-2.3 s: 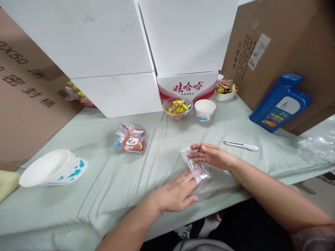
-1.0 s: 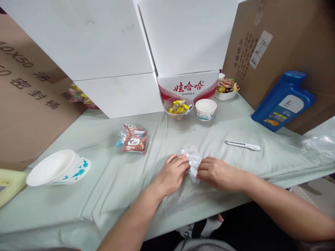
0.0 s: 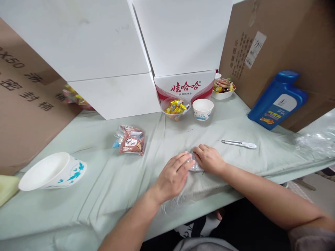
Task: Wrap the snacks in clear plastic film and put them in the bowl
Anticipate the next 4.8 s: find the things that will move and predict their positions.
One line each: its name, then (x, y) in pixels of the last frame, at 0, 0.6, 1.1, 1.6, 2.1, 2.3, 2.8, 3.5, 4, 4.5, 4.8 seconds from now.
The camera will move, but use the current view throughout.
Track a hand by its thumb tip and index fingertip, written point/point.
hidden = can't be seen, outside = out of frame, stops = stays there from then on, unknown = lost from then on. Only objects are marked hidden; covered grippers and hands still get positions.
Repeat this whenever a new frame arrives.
brown snack packet: (132, 145) (132, 145) (132, 145) (133, 144) (187, 158) (203, 167) (202, 166) (188, 163) (188, 161) (191, 153) (188, 154)
clear plastic film: (132, 144) (132, 144) (132, 144) (133, 143) (186, 155) (202, 163) (201, 164) (188, 160) (192, 157) (191, 151) (189, 153)
white utility knife: (239, 144) (239, 144) (239, 144) (239, 144) (224, 139) (210, 139) (218, 140) (235, 141) stops
left hand: (187, 173)/(195, 165) (181, 168)/(182, 170) (183, 169)/(184, 167) (135, 145)/(123, 135) (175, 163)/(180, 161) (189, 179)/(194, 173) (187, 176)/(191, 174) (180, 167)/(184, 159) (175, 162)/(181, 158) (154, 154)/(154, 152) (175, 162)/(178, 153)
right hand: (195, 154)/(194, 154) (196, 166)/(189, 167) (198, 106)/(198, 107) (196, 114)/(195, 114) (224, 140)/(224, 139) (210, 143)/(205, 140) (220, 147)/(215, 144) (191, 174)/(187, 157) (214, 151)/(212, 152) (225, 140)/(223, 138) (205, 156)/(199, 146)

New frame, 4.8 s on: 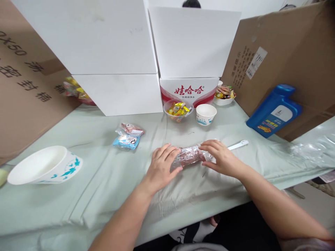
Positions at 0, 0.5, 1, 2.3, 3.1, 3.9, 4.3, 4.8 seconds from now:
brown snack packet: (189, 156) (186, 158) (185, 164) (186, 166) (186, 167) (178, 104) stops
clear plastic film: (189, 155) (187, 156) (188, 162) (181, 167) (188, 174) (191, 172) (188, 169) (179, 165)
left hand: (176, 163)/(179, 154) (171, 158)/(174, 158) (159, 153)/(158, 149) (180, 188)/(183, 190) (178, 186)/(177, 156) (179, 193)/(178, 160) (173, 180)/(172, 160) (162, 207)/(170, 183)
right hand: (206, 159)/(200, 149) (203, 161)/(201, 156) (204, 151)/(203, 153) (196, 160)/(193, 159) (194, 173)/(185, 160) (192, 114)/(189, 111) (209, 145)/(207, 140) (220, 204)/(203, 183)

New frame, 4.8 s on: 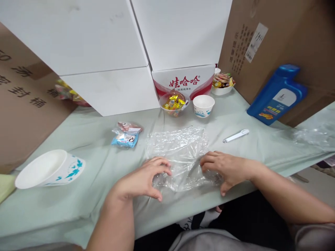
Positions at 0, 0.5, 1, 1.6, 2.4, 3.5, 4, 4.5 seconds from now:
clear plastic film: (179, 159) (190, 161) (189, 157) (191, 156) (189, 151) (187, 153) (192, 153) (208, 173)
left hand: (163, 200)/(171, 177) (161, 182)/(160, 182) (161, 150)/(158, 142) (173, 159)/(174, 153) (172, 165)/(170, 155) (159, 152)/(157, 154) (171, 158)/(173, 154) (194, 188)/(203, 179)
right hand: (220, 194)/(203, 175) (227, 175)/(227, 179) (213, 142)/(211, 142) (211, 142)/(211, 143) (216, 163)/(212, 154) (216, 145)/(215, 146) (216, 145)/(216, 147) (229, 185)/(221, 185)

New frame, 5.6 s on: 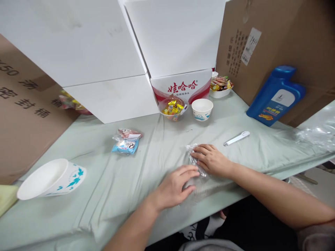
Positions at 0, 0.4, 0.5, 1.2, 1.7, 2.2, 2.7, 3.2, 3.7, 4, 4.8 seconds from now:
clear plastic film: (195, 159) (193, 162) (192, 160) (197, 164) (199, 162) (190, 160) (198, 99) hidden hidden hidden hidden
brown snack packet: (129, 134) (129, 134) (129, 134) (129, 134) (129, 134) (129, 134) (129, 134) (129, 134) (129, 134) (130, 134) (181, 153)
clear plastic film: (128, 134) (128, 134) (128, 134) (128, 134) (128, 134) (128, 134) (128, 134) (128, 134) (128, 134) (130, 134) (185, 153)
white utility knife: (237, 138) (237, 138) (237, 138) (237, 138) (237, 138) (237, 138) (237, 138) (237, 138) (237, 138) (237, 138) (226, 138)
left hand: (193, 188)/(200, 174) (190, 176)/(193, 177) (189, 174)/(192, 175) (188, 176)/(195, 173) (188, 176)/(197, 174) (186, 174)/(191, 168) (188, 174)/(190, 170) (192, 177)/(192, 169) (188, 174)/(190, 167) (144, 147)/(135, 137) (177, 167)/(183, 165)
right hand: (197, 162)/(190, 155) (198, 170)/(193, 158) (200, 184)/(193, 169) (196, 156)/(195, 157) (201, 148)/(200, 149) (195, 170)/(188, 162) (201, 100)/(200, 99) (141, 135)/(135, 124) (154, 131)/(150, 131) (180, 146)/(179, 147) (228, 139)/(225, 137)

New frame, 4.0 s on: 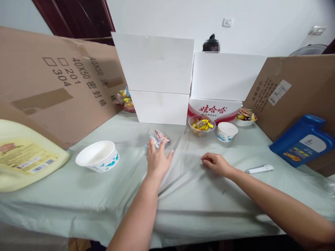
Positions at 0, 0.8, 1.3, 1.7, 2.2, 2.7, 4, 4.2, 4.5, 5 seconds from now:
brown snack packet: (162, 137) (209, 166) (209, 166) (208, 170) (210, 171) (211, 169) (211, 169) (208, 171) (207, 174) (201, 111)
clear plastic film: (161, 137) (209, 167) (208, 169) (199, 166) (199, 170) (206, 169) (204, 188) (199, 191) (196, 186) (191, 179)
white utility knife: (260, 169) (248, 166) (226, 162) (246, 169) stops
left hand: (173, 151)/(168, 140) (203, 178)/(208, 178) (198, 172)/(203, 173) (189, 161)/(188, 161) (188, 164)/(190, 163) (191, 164)/(193, 156) (193, 181)/(193, 157) (198, 182)/(201, 163) (200, 198)/(200, 164) (201, 201)/(200, 166)
right hand: (204, 160)/(201, 160) (250, 167)/(246, 165) (229, 166)/(226, 164) (217, 173)/(213, 162) (221, 171)/(216, 172) (231, 165)/(226, 158) (222, 176)/(220, 164) (215, 181)/(206, 173) (213, 178)/(207, 166) (206, 113)/(203, 106)

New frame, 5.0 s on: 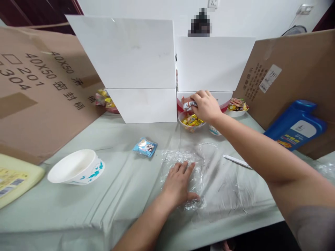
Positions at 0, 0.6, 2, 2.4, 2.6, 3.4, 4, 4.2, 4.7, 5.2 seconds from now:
clear plastic film: (186, 178) (199, 183) (203, 182) (201, 182) (200, 181) (202, 178) (203, 173) (204, 175) (203, 173) (208, 173)
left hand: (197, 200)/(194, 164) (194, 197)/(190, 167) (179, 173)/(178, 173) (175, 166)/(175, 162) (171, 164)/(169, 158) (195, 192)/(196, 170) (176, 191)/(179, 193) (175, 178)/(176, 181) (175, 169)/(172, 165) (186, 177)/(188, 173)
right hand: (194, 107)/(191, 101) (220, 190)/(205, 167) (228, 170)/(224, 173) (227, 166)/(225, 167) (226, 165)/(224, 168) (224, 203)/(210, 177) (238, 181)/(236, 186) (237, 175)/(236, 180) (233, 166)/(231, 164) (235, 175)/(232, 174)

